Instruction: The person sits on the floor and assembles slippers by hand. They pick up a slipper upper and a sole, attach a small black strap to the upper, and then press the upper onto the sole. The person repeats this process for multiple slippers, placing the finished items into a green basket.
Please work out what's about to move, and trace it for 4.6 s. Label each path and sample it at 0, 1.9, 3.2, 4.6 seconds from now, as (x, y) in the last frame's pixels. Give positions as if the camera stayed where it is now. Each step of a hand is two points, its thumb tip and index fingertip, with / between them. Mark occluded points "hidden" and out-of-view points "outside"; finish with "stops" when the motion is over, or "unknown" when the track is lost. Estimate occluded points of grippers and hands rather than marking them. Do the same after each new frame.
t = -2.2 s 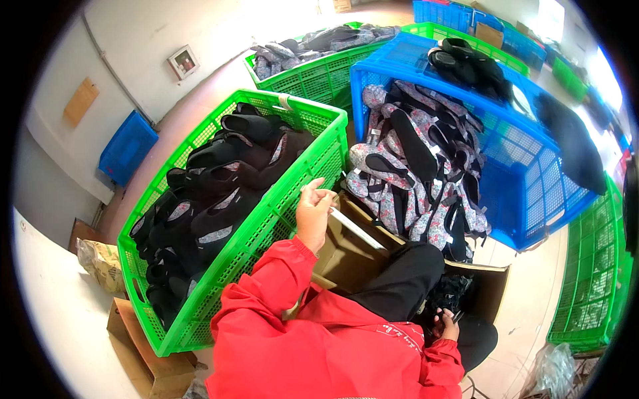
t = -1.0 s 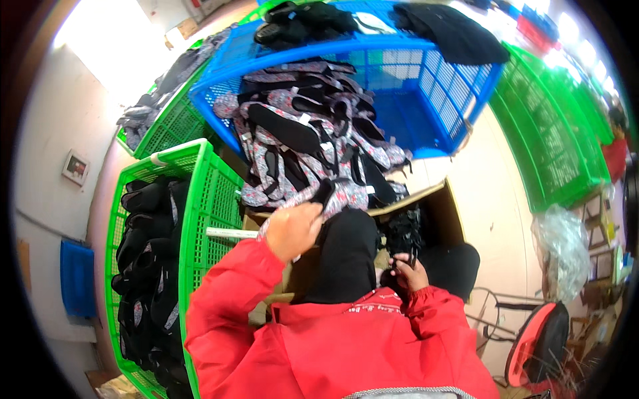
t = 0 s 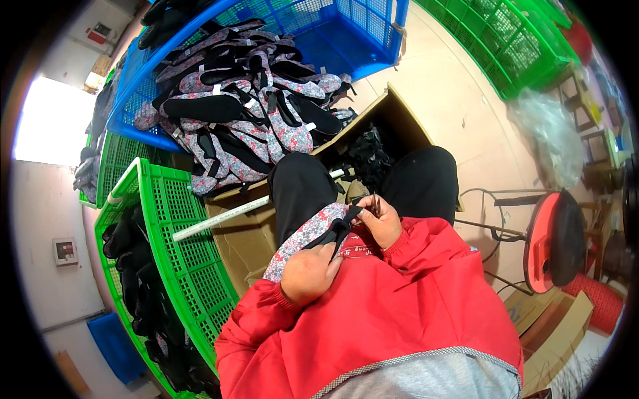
small dark scissors: (376, 207) (359, 233) (362, 228) (360, 226)
left hand: (340, 259)/(332, 254) (335, 244)/(334, 237) (332, 236)/(332, 229) (330, 233)/(329, 230)
right hand: (359, 210)/(357, 208) (363, 236)/(362, 233) (350, 224)/(353, 223) (362, 225)/(355, 222)

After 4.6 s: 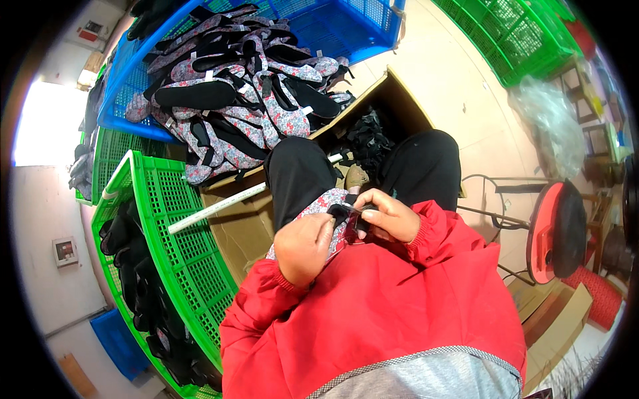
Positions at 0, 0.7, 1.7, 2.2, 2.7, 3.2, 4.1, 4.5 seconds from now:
floral and black slipper upper: (318, 219) (322, 231) (328, 235) (329, 231) (330, 230) (331, 226) (323, 231) (319, 231)
small dark scissors: (361, 212) (377, 197) (371, 203) (357, 216) (357, 214) (370, 197) (368, 181) (378, 172)
left hand: (330, 221)/(329, 218) (346, 151)/(341, 150) (336, 212)/(345, 204) (328, 205)/(334, 197) (333, 204)/(337, 196) (333, 203)/(337, 187) (339, 199)/(336, 190) (341, 193)/(337, 191)
right hand: (364, 212)/(356, 208) (387, 196)/(374, 191) (378, 205)/(368, 196) (354, 223)/(348, 210) (355, 221)/(351, 212) (369, 200)/(366, 189) (352, 185)/(351, 176) (371, 174)/(366, 164)

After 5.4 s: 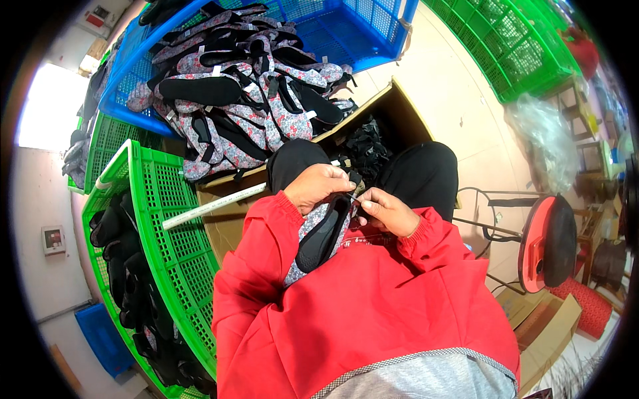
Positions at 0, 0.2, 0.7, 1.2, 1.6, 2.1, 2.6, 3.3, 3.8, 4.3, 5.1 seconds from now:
floral and black slipper upper: (319, 237) (320, 237) (320, 236) (321, 236) (322, 236) (326, 234) (325, 232) (333, 210) (348, 180) (345, 202) (322, 264)
small dark scissors: (359, 202) (358, 202) (358, 200) (358, 200) (359, 199) (369, 203) (370, 199) (352, 176) (376, 153) (368, 173) (348, 233)
left hand: (353, 185)/(351, 190) (353, 185)/(351, 190) (354, 185)/(352, 190) (356, 184)/(351, 190) (356, 184)/(352, 190) (345, 162)/(349, 160) (332, 187)/(337, 174) (328, 194)/(330, 168) (335, 173)/(332, 139) (329, 191)/(335, 166) (317, 263)/(315, 259)
right hand: (364, 203)/(359, 206) (360, 201)/(358, 206) (359, 201)/(357, 207) (360, 200)/(359, 206) (360, 199)/(358, 203) (373, 198)/(366, 202) (376, 199)/(370, 199) (346, 194)/(353, 170) (355, 164)/(356, 147) (360, 186)/(363, 177) (345, 245)/(337, 242)

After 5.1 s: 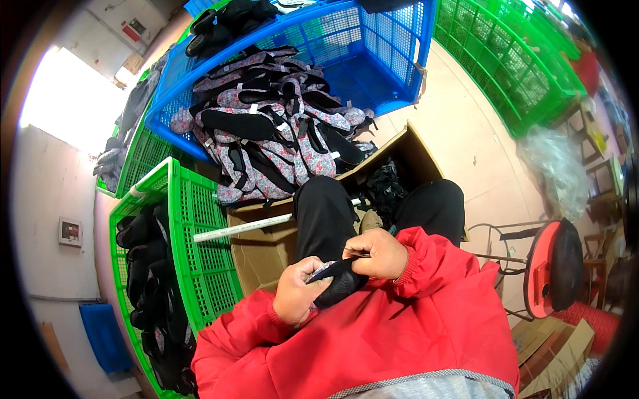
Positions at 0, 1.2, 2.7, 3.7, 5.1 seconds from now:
floral and black slipper upper: (335, 279) (362, 258) (336, 237) (338, 243) (338, 244)
small dark scissors: (359, 253) (361, 210) (368, 222) (363, 220) (368, 213)
left hand: (331, 278)/(329, 275) (358, 257)/(367, 235) (336, 234)/(325, 209) (338, 233)/(333, 220) (341, 232)/(336, 219)
right hand: (356, 263)/(350, 261) (353, 227)/(351, 225) (357, 234)/(364, 232) (352, 224)/(350, 215) (351, 219)/(352, 215)

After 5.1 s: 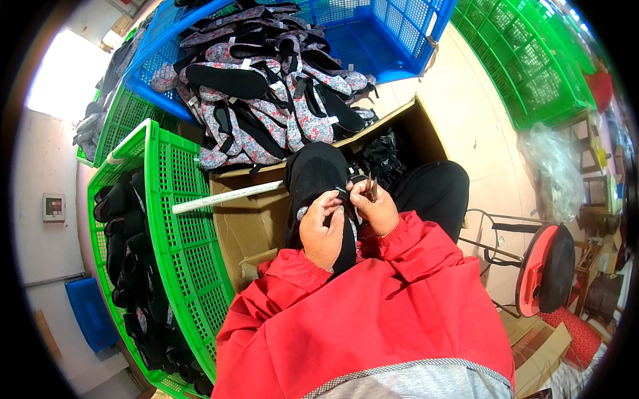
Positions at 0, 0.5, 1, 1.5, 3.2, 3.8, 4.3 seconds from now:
floral and black slipper upper: (335, 221) (336, 221) (334, 219) (331, 212) (329, 212) (330, 211) (336, 253)
small dark scissors: (370, 190) (375, 191) (375, 194) (367, 196) (353, 207) (363, 200) (372, 205)
left hand: (339, 209)/(335, 194) (343, 208)/(341, 195) (343, 206)/(343, 200) (341, 211)/(338, 210) (346, 215)/(344, 211) (342, 210)/(339, 209) (396, 145)/(400, 138)
right hand: (352, 195)/(352, 191) (361, 194)/(357, 194) (360, 196)/(355, 197) (370, 200)/(366, 187) (350, 214)/(348, 201) (357, 205)/(355, 194) (352, 214)/(354, 201)

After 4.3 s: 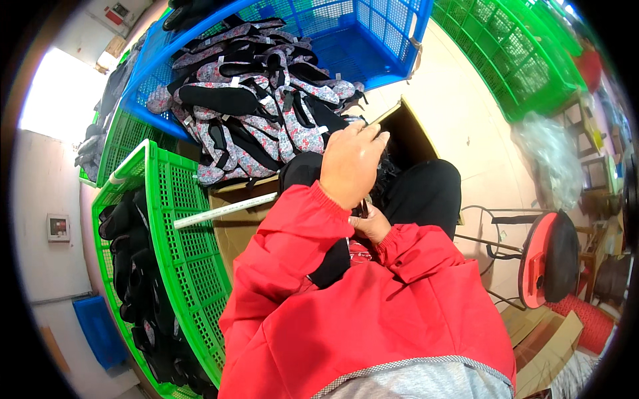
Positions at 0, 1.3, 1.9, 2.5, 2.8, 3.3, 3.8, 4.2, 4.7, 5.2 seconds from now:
floral and black slipper upper: (332, 257) (321, 231) (302, 225) (283, 211) (284, 210) (294, 197) (306, 197) (311, 216) (324, 242) (326, 251)
small dark scissors: (363, 208) (360, 208) (363, 204) (363, 203) (363, 203) (360, 201) (370, 195) (370, 232) (378, 213) (372, 220)
left hand: (378, 148)/(381, 140) (307, 233)/(300, 232) (270, 216)/(261, 219) (255, 209)/(241, 200) (257, 209)/(246, 200) (293, 208)/(275, 182) (316, 223)/(316, 202) (313, 228)/(318, 209) (327, 241)/(323, 222) (345, 250)/(338, 231)
right hand: (344, 219)/(346, 206) (345, 222)/(347, 211) (351, 212)/(348, 207) (351, 214)/(347, 208) (350, 215)/(347, 208) (340, 206)/(338, 201) (356, 192)/(350, 192) (356, 202)/(346, 210) (369, 222)/(358, 220) (361, 231)/(353, 230)

